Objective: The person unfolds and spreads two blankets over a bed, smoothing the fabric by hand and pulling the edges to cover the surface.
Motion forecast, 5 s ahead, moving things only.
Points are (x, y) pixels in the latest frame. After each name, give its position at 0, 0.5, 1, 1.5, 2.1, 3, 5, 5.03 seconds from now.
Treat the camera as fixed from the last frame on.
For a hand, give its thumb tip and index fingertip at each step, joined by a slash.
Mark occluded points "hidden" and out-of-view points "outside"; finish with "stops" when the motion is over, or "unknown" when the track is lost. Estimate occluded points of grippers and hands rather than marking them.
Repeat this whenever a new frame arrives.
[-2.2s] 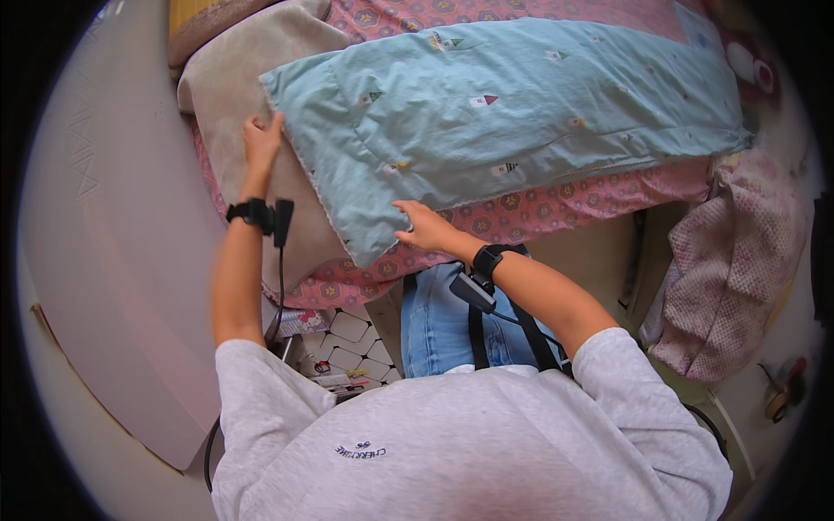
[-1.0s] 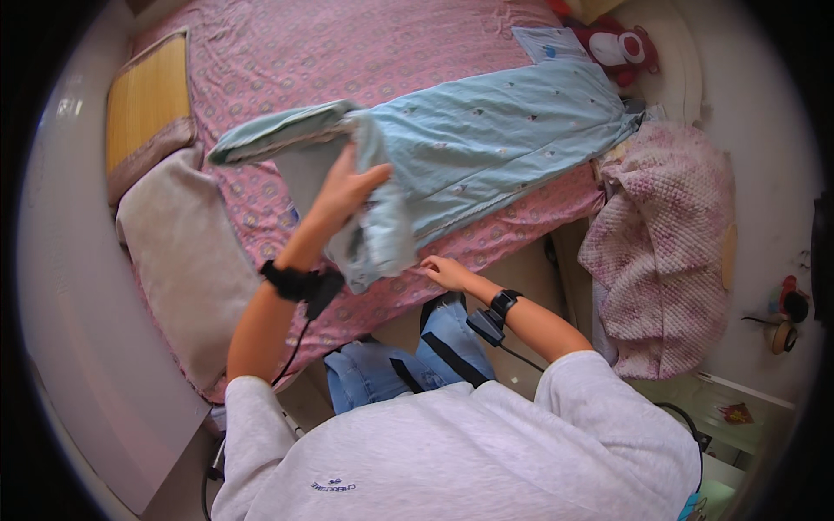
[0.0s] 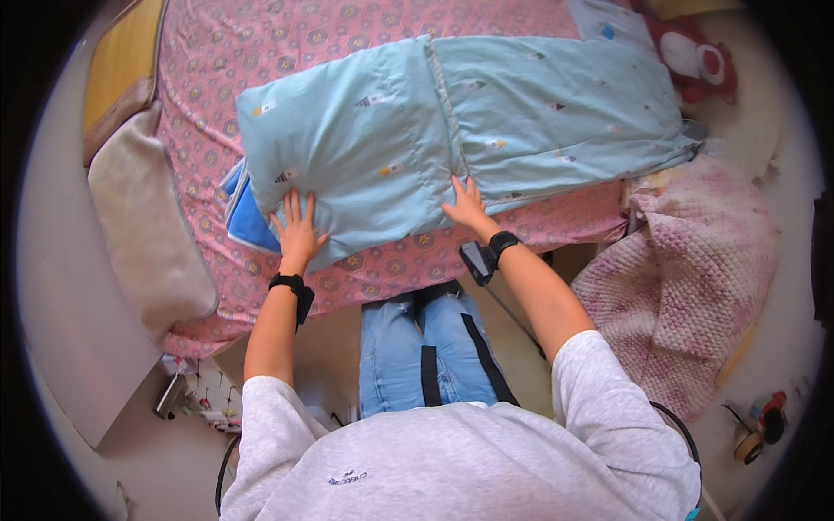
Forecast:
teal quilt with small house prints: (456, 130) (488, 121) (554, 126) (570, 116) (584, 108) (489, 132) (478, 130) (475, 130)
left hand: (324, 237)/(311, 196) (356, 212)/(334, 193) (545, 192)/(533, 167) (557, 211)/(560, 183) (565, 202)/(560, 181) (541, 161)/(506, 148) (460, 214)/(442, 188) (461, 214)/(443, 190)
right hand: (445, 205)/(452, 177) (514, 204)/(512, 203) (646, 148)/(649, 148) (666, 147)/(676, 161) (673, 107)/(678, 99) (555, 120)/(552, 105) (629, 117)/(620, 114) (631, 114)/(620, 110)

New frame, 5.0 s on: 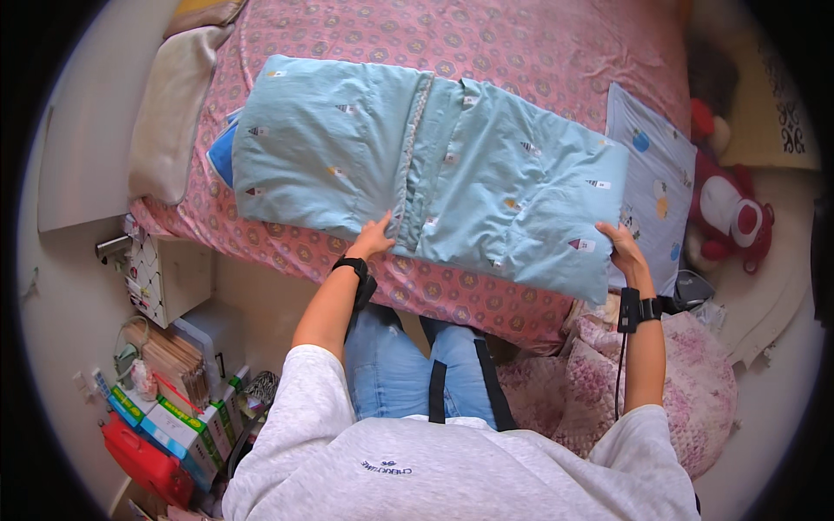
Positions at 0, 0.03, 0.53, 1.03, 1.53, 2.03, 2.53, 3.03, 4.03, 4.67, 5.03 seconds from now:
teal quilt with small house prints: (430, 169) (425, 167) (305, 135) (321, 138) (308, 134) (209, 38) (246, 116) (240, 107) stops
light blue blanket with fruit and panda prints: (652, 189) (652, 189) (652, 189) (652, 189) (652, 189) (652, 189) (652, 189) (652, 189) (633, 215) (612, 215) (509, 179)
left hand: (392, 243)/(390, 212) (392, 243)/(391, 215) (303, 206)/(314, 204) (250, 157)/(250, 152) (282, 120)/(302, 120) (117, 83)/(135, 67) (232, 189)/(244, 188) (267, 185)/(272, 193) (428, 203)/(425, 207) (499, 197)/(510, 224) (316, 127)/(335, 133)
right hand: (602, 225)/(597, 221) (600, 220)/(596, 215) (279, 138)/(297, 110) (380, 236)/(394, 223) (381, 236)/(395, 244) (304, 98)/(329, 84) (350, 228)/(350, 228) (473, 262)/(464, 260) (604, 254)/(598, 258) (494, 309)/(469, 307) (443, 284)/(430, 285)

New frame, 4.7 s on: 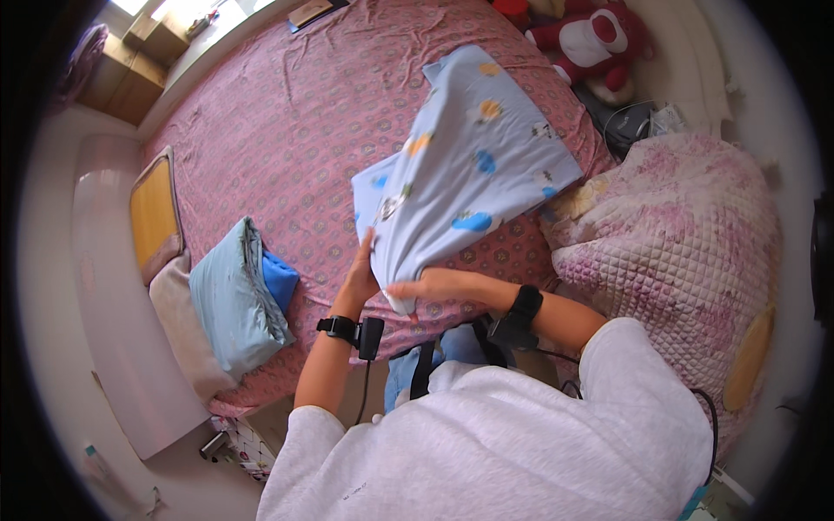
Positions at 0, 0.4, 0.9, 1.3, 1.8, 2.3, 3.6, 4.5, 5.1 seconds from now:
light blue blanket with fruit and panda prints: (463, 163) (384, 212) (304, 239) (340, 225) (340, 225) (332, 228) (369, 262) (356, 271) (321, 274)
left hand: (372, 231)/(402, 235) (263, 278)/(276, 273) (157, 326)/(165, 319) (257, 286)/(263, 287) (319, 238)/(311, 226) (329, 253)/(324, 236) (346, 301)/(337, 288) (329, 330)/(318, 324) (332, 326)/(327, 313)
right hand: (396, 289)/(401, 299) (401, 300)/(401, 307) (400, 266)/(397, 267) (442, 261)/(440, 264) (389, 221)/(390, 221) (353, 129)/(350, 124) (466, 350)/(471, 348) (379, 300)/(377, 291) (389, 302)/(401, 288)

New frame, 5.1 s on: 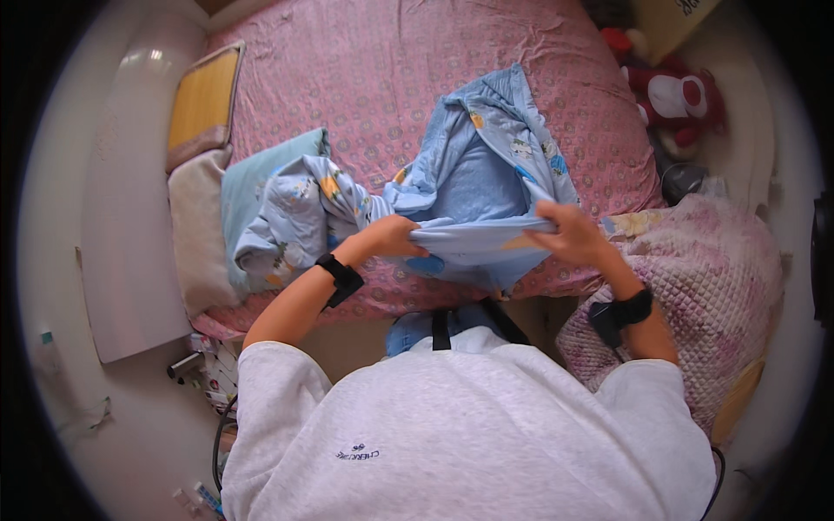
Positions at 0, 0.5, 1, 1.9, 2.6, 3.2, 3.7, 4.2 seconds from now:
light blue blanket with fruit and panda prints: (443, 195) (430, 125) (480, 135) (448, 207) outside (449, 79) (446, 120) (463, 164)
left hand: (421, 255)/(415, 242) (240, 55)/(233, 41) (167, 118)/(162, 107) (305, 339)/(305, 331) unknown
right hand: (533, 237)/(547, 228) (649, 102)/(649, 97) (780, 136)/(785, 128) (558, 270)/(561, 273) unknown

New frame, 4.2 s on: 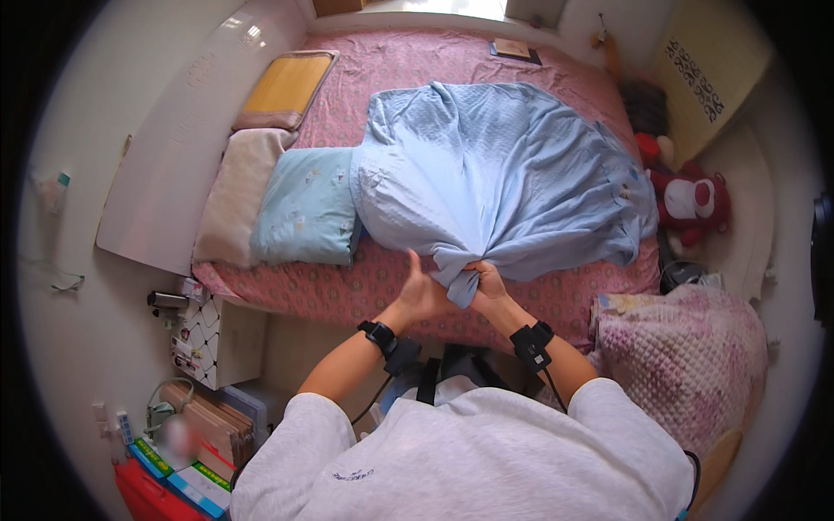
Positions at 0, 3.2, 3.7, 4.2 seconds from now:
light blue blanket with fruit and panda prints: (495, 182) (398, 204) (299, 16) (182, 92)
left hand: (413, 250)/(465, 266) (287, 307)/(293, 317) unknown
right hand: (466, 267)/(450, 255) (496, 334)/(489, 341) outside (530, 123)/(537, 100)

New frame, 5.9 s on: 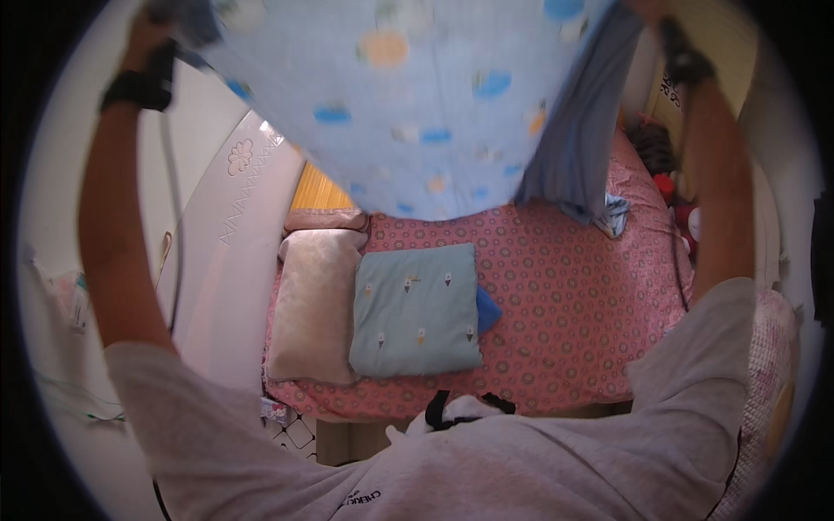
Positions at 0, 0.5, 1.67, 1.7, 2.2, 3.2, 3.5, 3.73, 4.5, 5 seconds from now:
light blue blanket with fruit and panda prints: (424, 104) (334, 240) (432, 337) (431, 335) (425, 330) (440, 244) (446, 246) (434, 236) (392, 292) (424, 294)
left hand: (189, 26)/(191, 17) (111, 254)/(97, 240) (319, 442)/(331, 446) (314, 441)/(326, 443) (253, 411)/(261, 406) (341, 298)/(320, 292) (327, 311)/(315, 312) (308, 299)/(303, 304) (271, 358)/(269, 362) (433, 362)/(438, 382)
right hand: outside (716, 219)/(707, 197) (583, 394)/(576, 390) (587, 393)/(580, 389) (600, 404)/(596, 402) (527, 327)/(522, 339) (517, 319)/(511, 327) (529, 296)/(525, 300) (438, 358)/(440, 374) (464, 374)/(463, 381)

